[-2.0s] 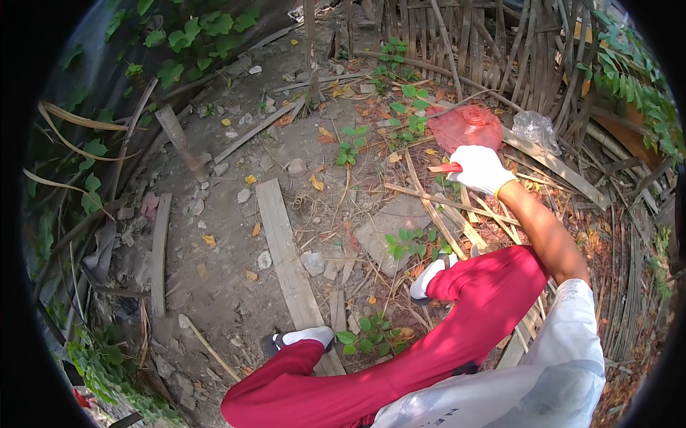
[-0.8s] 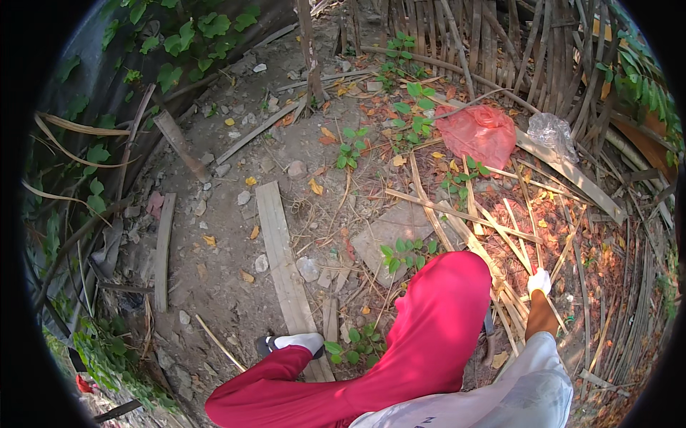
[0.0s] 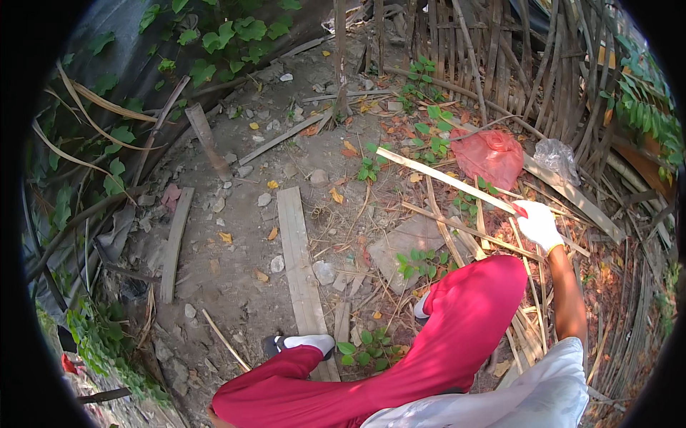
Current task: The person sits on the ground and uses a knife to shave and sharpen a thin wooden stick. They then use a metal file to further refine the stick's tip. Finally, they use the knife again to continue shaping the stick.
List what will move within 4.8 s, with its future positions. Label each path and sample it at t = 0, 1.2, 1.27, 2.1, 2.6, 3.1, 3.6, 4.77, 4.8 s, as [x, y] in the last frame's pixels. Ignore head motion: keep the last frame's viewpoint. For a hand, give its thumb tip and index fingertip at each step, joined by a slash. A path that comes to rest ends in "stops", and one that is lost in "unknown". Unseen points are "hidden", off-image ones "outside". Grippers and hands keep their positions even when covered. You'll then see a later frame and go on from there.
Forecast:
red-handled knife: [518, 210] [392, 190] [399, 191] [412, 202] [409, 204] [413, 203] [402, 208] [377, 229] [376, 230]
long thin pale wooden stick: [488, 198] [387, 172] [392, 177] [382, 215] [380, 218] [368, 231] [367, 226] [374, 211] [372, 212]
left hand: [304, 352]/[290, 351] [321, 315]/[296, 290] [322, 318]/[299, 293] [289, 308]/[289, 303] [291, 309]/[286, 303] [295, 313]/[283, 302] [287, 313]/[277, 306] [314, 313]/[302, 298] [314, 312]/[302, 298]
right hand: [521, 217]/[515, 204] [372, 188]/[354, 187] [380, 188]/[364, 184] [386, 201]/[382, 193] [383, 204]/[385, 206] [388, 205]/[387, 203] [377, 209]/[380, 213] [352, 239]/[351, 233] [351, 240]/[350, 234]

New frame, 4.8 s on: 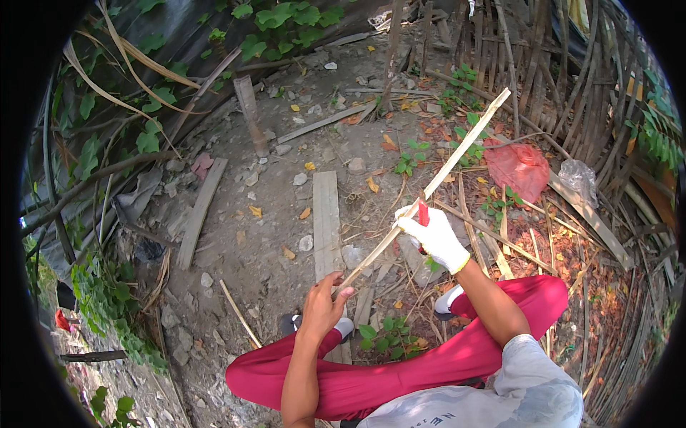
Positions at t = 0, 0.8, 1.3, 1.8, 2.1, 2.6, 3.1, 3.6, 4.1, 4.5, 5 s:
red-handled knife: [423, 215] [401, 230] [379, 271] [382, 267] [406, 231] [434, 203] [367, 271] [387, 238] [405, 222] [393, 229] [411, 227]
long thin pale wooden stick: [422, 198] [359, 194] [370, 234] [373, 266] [389, 277] [357, 302] [355, 242] [375, 273] [375, 296] [365, 308] [326, 276]
left hand: [350, 289]/[339, 274] [351, 287]/[350, 293] [364, 293]/[368, 303] [373, 301]/[372, 311] [380, 321]/[380, 331] [324, 388]/[322, 388] [350, 299]/[350, 308] [369, 317]/[368, 326] [346, 378]/[342, 374] [336, 400]/[340, 405] [324, 348]/[335, 358]
right hand: [400, 221]/[398, 217] [400, 238]/[401, 226] [385, 271]/[392, 272] [394, 267]/[398, 267] [416, 233]/[420, 233] [440, 208]/[443, 209] [374, 273]/[381, 274] [399, 243]/[402, 243] [415, 222]/[418, 222] [405, 225]/[408, 226] [404, 238]/[417, 241]

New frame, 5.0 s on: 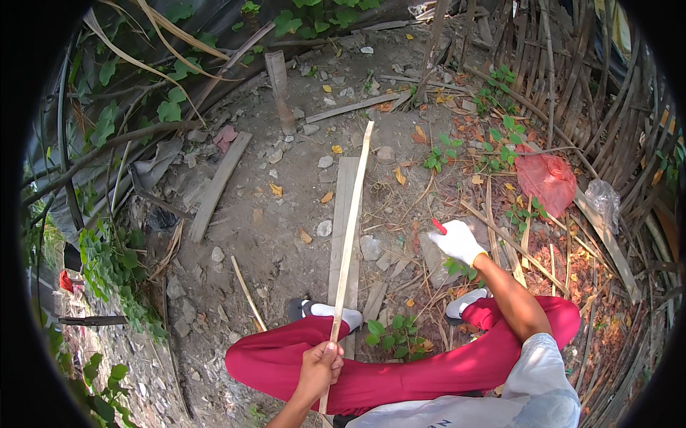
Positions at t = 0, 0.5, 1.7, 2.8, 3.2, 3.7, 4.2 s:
red-handled knife: [438, 227] [381, 278] [393, 220] [415, 211] [449, 206] [427, 224] [439, 215]
long thin pale wooden stick: [345, 267] [369, 247] [366, 295] [370, 294] [332, 276] [358, 225] [425, 205]
left hand: [333, 341]/[342, 353] [365, 298]/[373, 309] [356, 347]/[358, 363] [324, 374]/[327, 385] [309, 375]/[300, 365] [339, 295]/[343, 306] [383, 285]/[380, 282]
right hand: [430, 237]/[442, 241] [392, 282]/[398, 281] [403, 225]/[407, 224] [419, 220]/[423, 221] [437, 212]/[446, 221] [406, 229]/[412, 241] [413, 220]/[411, 216]

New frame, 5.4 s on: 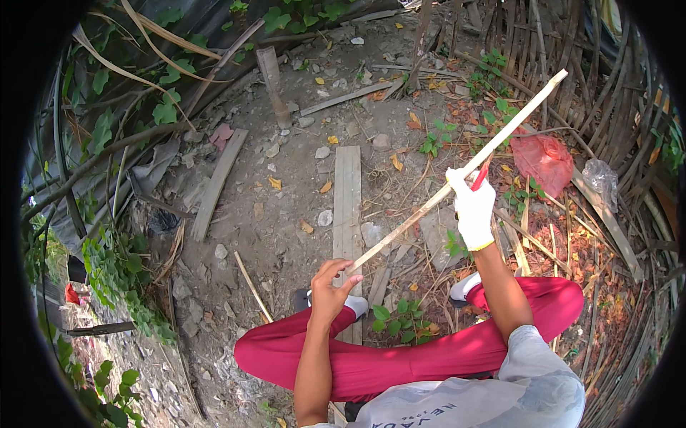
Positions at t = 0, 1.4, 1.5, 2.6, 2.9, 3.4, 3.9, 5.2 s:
red-handled knife: [479, 179] [467, 186] [466, 185] [442, 213] [444, 213] [449, 210] [449, 207] [455, 205]
long thin pale wooden stick: [457, 180] [437, 194] [436, 194] [426, 212] [429, 210] [434, 205] [430, 206] [436, 204]
left hand: [356, 275]/[350, 261] [317, 264]/[315, 264] [312, 264]/[311, 263] [349, 255]/[353, 257] [379, 268]/[379, 272] [384, 274]/[380, 262] [269, 321]/[426, 287] [262, 390]/[350, 315]
right hand: [451, 174]/[452, 173] [442, 182]/[447, 186] [441, 182]/[446, 186] [419, 207]/[422, 208] [419, 207]/[424, 208] [424, 201]/[428, 203] [427, 198]/[430, 200] [431, 199]/[434, 199]

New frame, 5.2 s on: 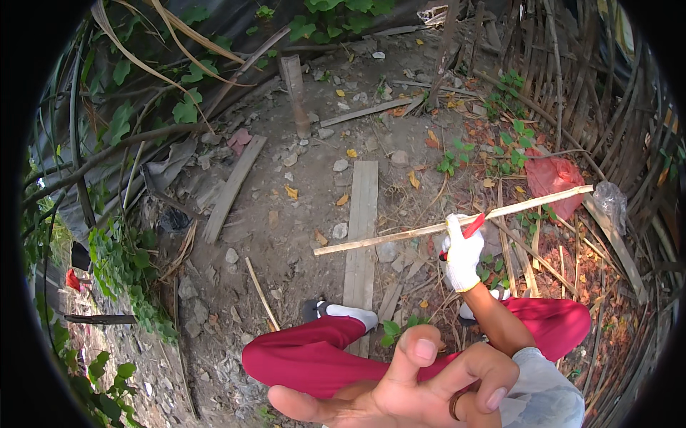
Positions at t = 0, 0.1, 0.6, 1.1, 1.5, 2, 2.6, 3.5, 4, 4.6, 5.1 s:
red-handled knife: [474, 226] [472, 226] [459, 223] [415, 255] [405, 256] [410, 230] [428, 212] [436, 220] [440, 217] [402, 261] [404, 264]
long thin pale wooden stick: [456, 224] [454, 224] [478, 199] [404, 215] [407, 218] [402, 234] [396, 282] [404, 298] [398, 290] [382, 244] [392, 241]
left hand: [290, 401]/[414, 327] [303, 403]/[431, 347] [395, 270]/[384, 260] [391, 271]/[388, 276] [394, 275]/[391, 278] [391, 284]/[387, 291] [366, 346]/[362, 349] [366, 380]/[366, 378] [353, 373]/[353, 372] [375, 294]/[386, 301] [386, 279]/[397, 288]
right hand: [451, 218]/[454, 219] [451, 218]/[453, 219] [430, 226]/[434, 223] [414, 257]/[427, 256] [413, 260]/[419, 261] [421, 234]/[425, 236] [439, 214]/[442, 215] [448, 218]/[450, 219] [449, 222]/[452, 220] [402, 266]/[411, 268] [411, 268]/[418, 270]

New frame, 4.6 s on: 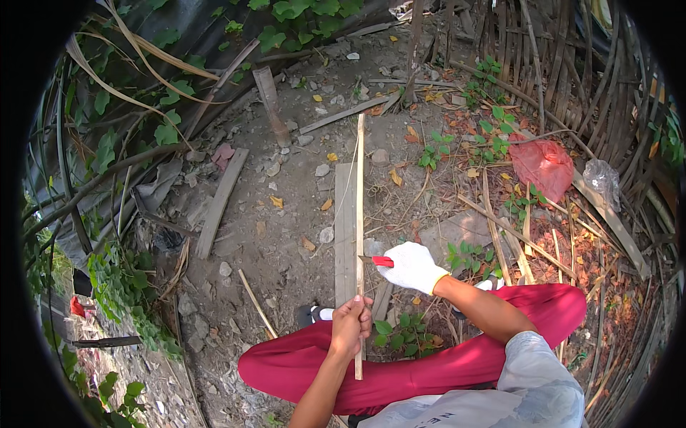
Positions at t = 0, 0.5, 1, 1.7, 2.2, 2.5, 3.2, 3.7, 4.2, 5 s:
red-handled knife: [383, 261] [386, 264] [391, 243] [406, 211] [419, 209] [403, 241] [388, 247] [379, 240] [427, 207] [415, 215]
long thin pale wooden stick: [360, 246] [369, 242] [379, 263] [371, 301] [370, 285] [351, 280] [378, 249] [367, 260] [396, 293] [338, 298]
left hand: [358, 297]/[370, 303] [367, 281]/[379, 289] [376, 296]/[385, 306] [355, 364]/[364, 374] [329, 368]/[338, 375] [335, 342]/[343, 348] [371, 291]/[369, 298] [363, 302]/[360, 309] [372, 364]/[368, 365] [291, 356]/[285, 349]
right hand: [383, 266]/[393, 268] [394, 267]/[402, 268] [400, 246]/[405, 245] [416, 213]/[420, 213] [403, 224]/[412, 232] [392, 255]/[411, 254] [400, 250]/[404, 250] [392, 239]/[395, 239] [436, 206]/[439, 208] [416, 235]/[420, 236]

